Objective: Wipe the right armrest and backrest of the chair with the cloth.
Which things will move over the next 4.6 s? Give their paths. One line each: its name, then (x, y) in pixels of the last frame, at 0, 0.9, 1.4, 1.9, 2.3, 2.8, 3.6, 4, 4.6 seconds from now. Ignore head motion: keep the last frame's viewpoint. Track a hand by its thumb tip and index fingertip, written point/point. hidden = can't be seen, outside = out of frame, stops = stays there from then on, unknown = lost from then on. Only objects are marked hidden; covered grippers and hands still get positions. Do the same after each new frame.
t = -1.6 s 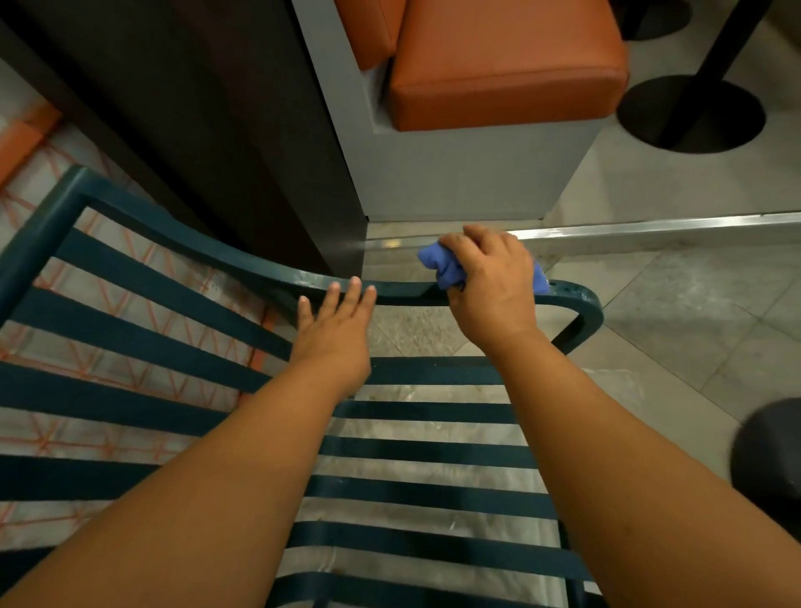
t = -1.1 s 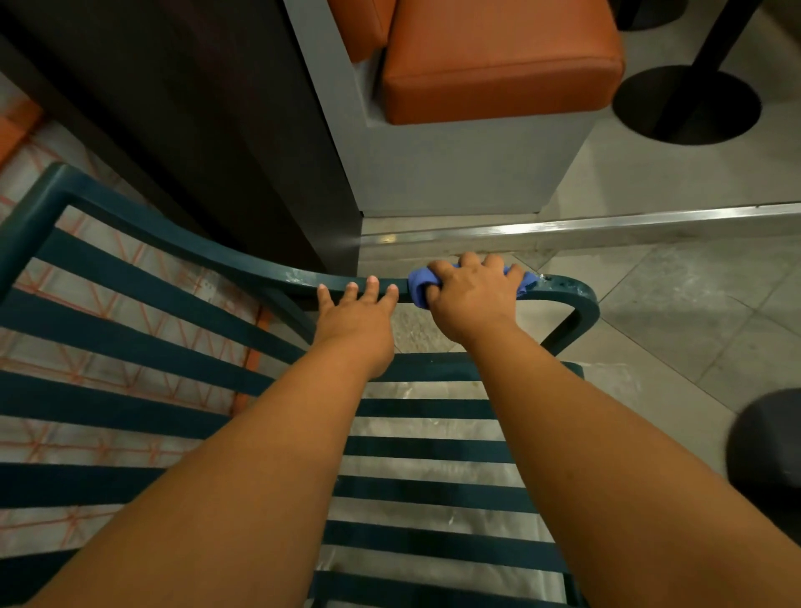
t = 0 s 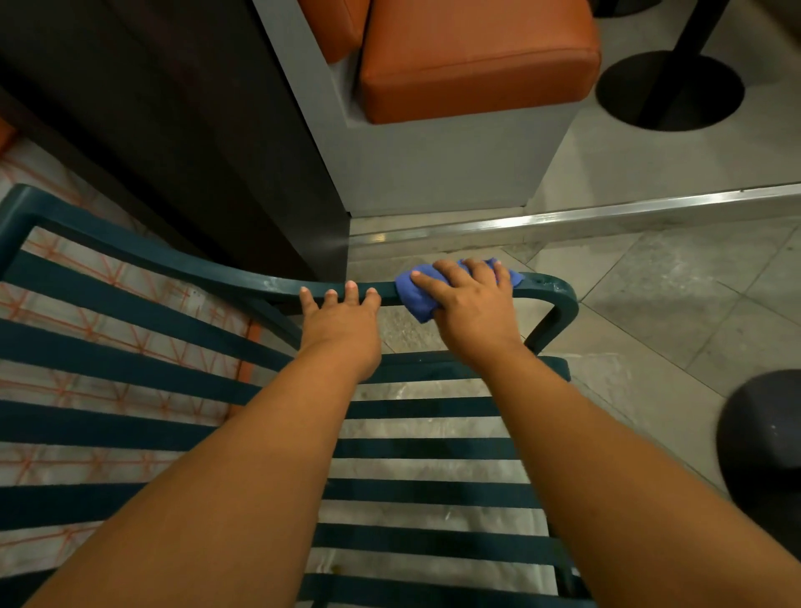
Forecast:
blue cloth: (444, 285) (465, 287) (428, 289) (437, 289) (492, 281) (505, 287) (530, 280) (530, 279) (554, 284)
left hand: (353, 350)/(375, 278) (346, 354)/(372, 279) (349, 346)/(373, 278) (354, 349)/(373, 278) (355, 354)/(374, 279) (365, 343)/(374, 279) (445, 332)/(468, 260) (461, 320)/(464, 261) (514, 273)/(506, 247)
right hand: (435, 306)/(417, 272) (477, 307)/(453, 270) (437, 304)/(405, 264) (445, 306)/(419, 262) (476, 271)/(490, 289) (504, 320)/(486, 284) (518, 299)/(510, 265) (518, 288)/(514, 258) (566, 282)/(563, 254)

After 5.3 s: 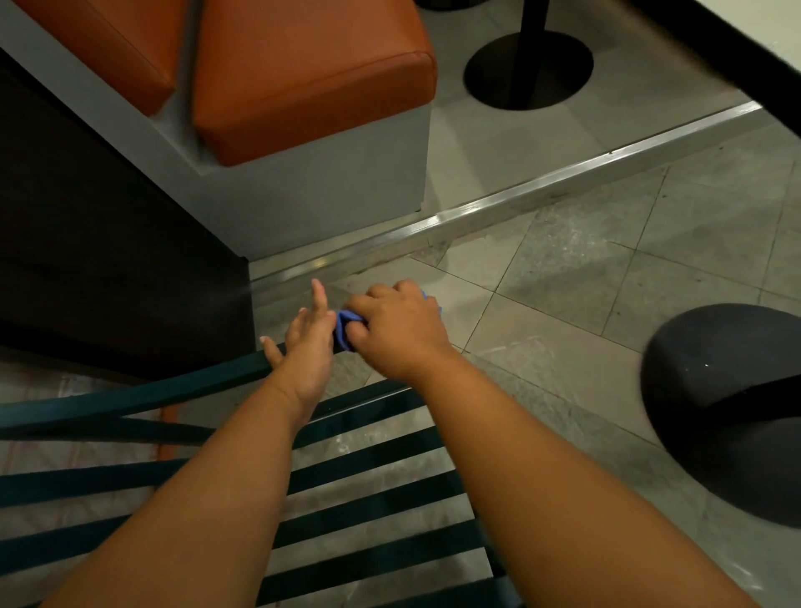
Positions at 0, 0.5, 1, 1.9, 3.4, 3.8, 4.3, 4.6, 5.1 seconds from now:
blue cloth: (355, 326) (381, 317) (408, 317) (440, 359) (411, 317) (400, 314) (404, 317) (375, 319) (292, 340)
left hand: (342, 298)/(326, 274) (335, 305)/(330, 280) (390, 297)/(383, 255) (403, 302)/(396, 255) (383, 291)/(385, 251) (286, 336)/(287, 303) (285, 350)/(280, 314) (292, 353)/(281, 314) (201, 422)/(164, 374)
right hand: (350, 314)/(349, 311) (364, 343)/(357, 311) (413, 301)/(395, 307) (428, 316)/(412, 349) (403, 341)/(406, 296) (393, 327)/(384, 297) (415, 307)/(401, 309) (369, 312)/(370, 305) (257, 376)/(250, 346)

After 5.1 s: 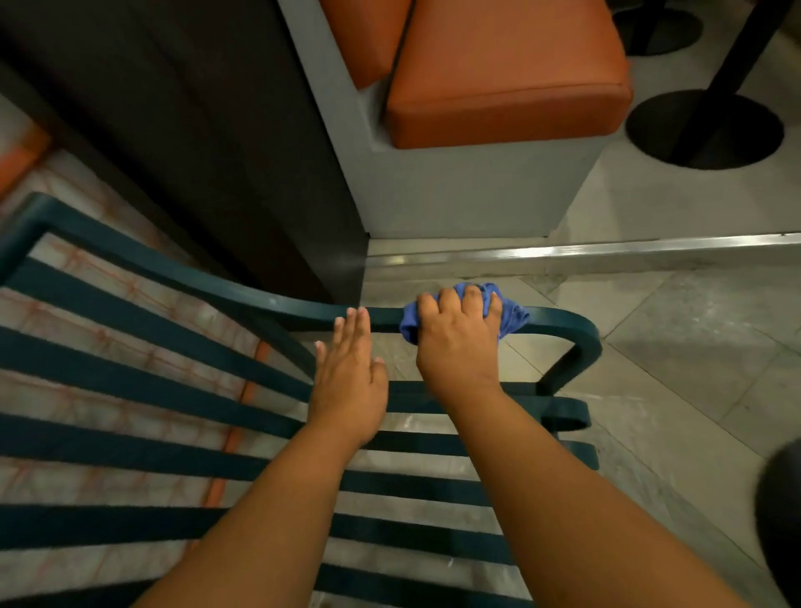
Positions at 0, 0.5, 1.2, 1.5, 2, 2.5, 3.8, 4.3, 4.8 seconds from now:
blue cloth: (466, 308) (343, 307) (250, 300) (122, 261) outside outside outside outside outside
left hand: (376, 351)/(360, 299) (259, 338)/(260, 279) (119, 286)/(103, 224) (13, 259)/outside outside outside outside outside outside
right hand: (426, 329)/(426, 302) (322, 326)/(309, 271) (258, 322)/(230, 270) (130, 273)/(121, 223) outside outside unknown

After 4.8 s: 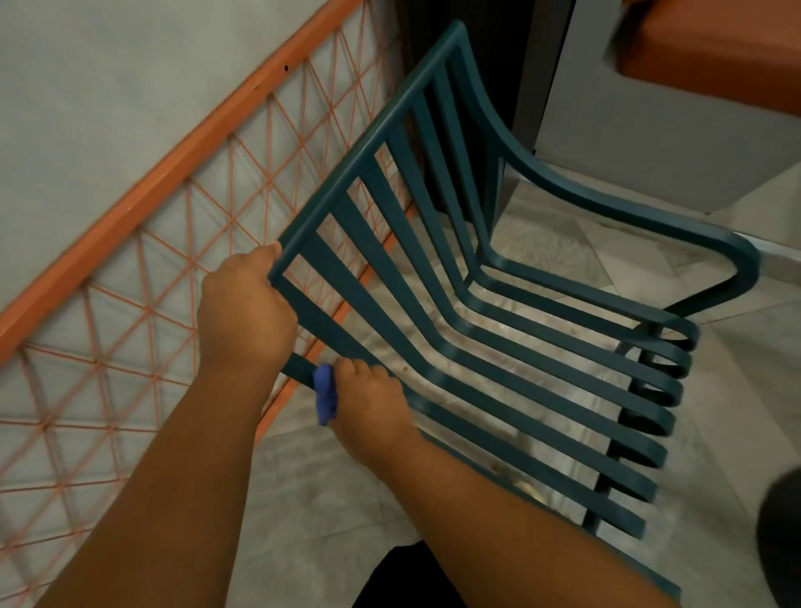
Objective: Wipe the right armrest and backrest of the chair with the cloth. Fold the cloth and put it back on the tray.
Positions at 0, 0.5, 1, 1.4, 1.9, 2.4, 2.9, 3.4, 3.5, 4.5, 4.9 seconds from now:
blue cloth: (327, 392) (369, 415) (411, 437) (496, 488) (588, 551) (664, 602) (670, 603) (638, 601) (635, 607) outside outside
left hand: (256, 277)/(267, 234) (378, 351)/(376, 285) (400, 402)/(407, 384) (453, 447)/(452, 423) (517, 491)/(514, 467) (525, 499)/(521, 480) (525, 496)/(521, 485) (591, 550)/(574, 520) (637, 567)/(616, 535) (660, 578)/(644, 562) (747, 515)/(756, 545)
right hand: (336, 411)/(342, 372) (364, 419)/(369, 382) (422, 451)/(427, 421) (499, 506)/(505, 469) (587, 594)/(590, 543) outside/(651, 567) outside/(659, 569) (626, 579)/(623, 554) (621, 572)/(615, 549) (720, 605)/(695, 602) outside

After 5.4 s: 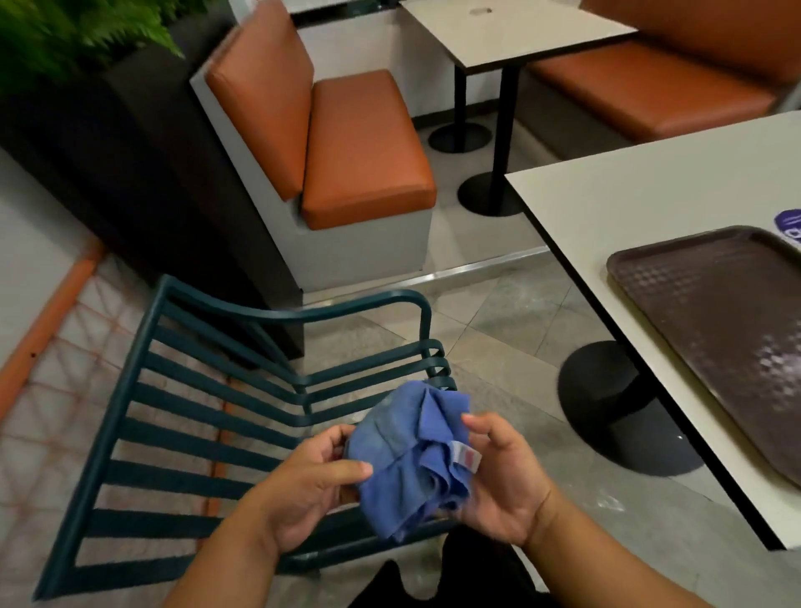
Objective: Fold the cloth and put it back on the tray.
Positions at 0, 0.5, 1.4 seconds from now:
blue cloth: (412, 458) (527, 422) outside
left hand: (376, 480)/(378, 443) (505, 459)/(491, 416) (800, 343)/(796, 337)
right hand: (447, 423)/(400, 423) (554, 418)/(536, 385) outside

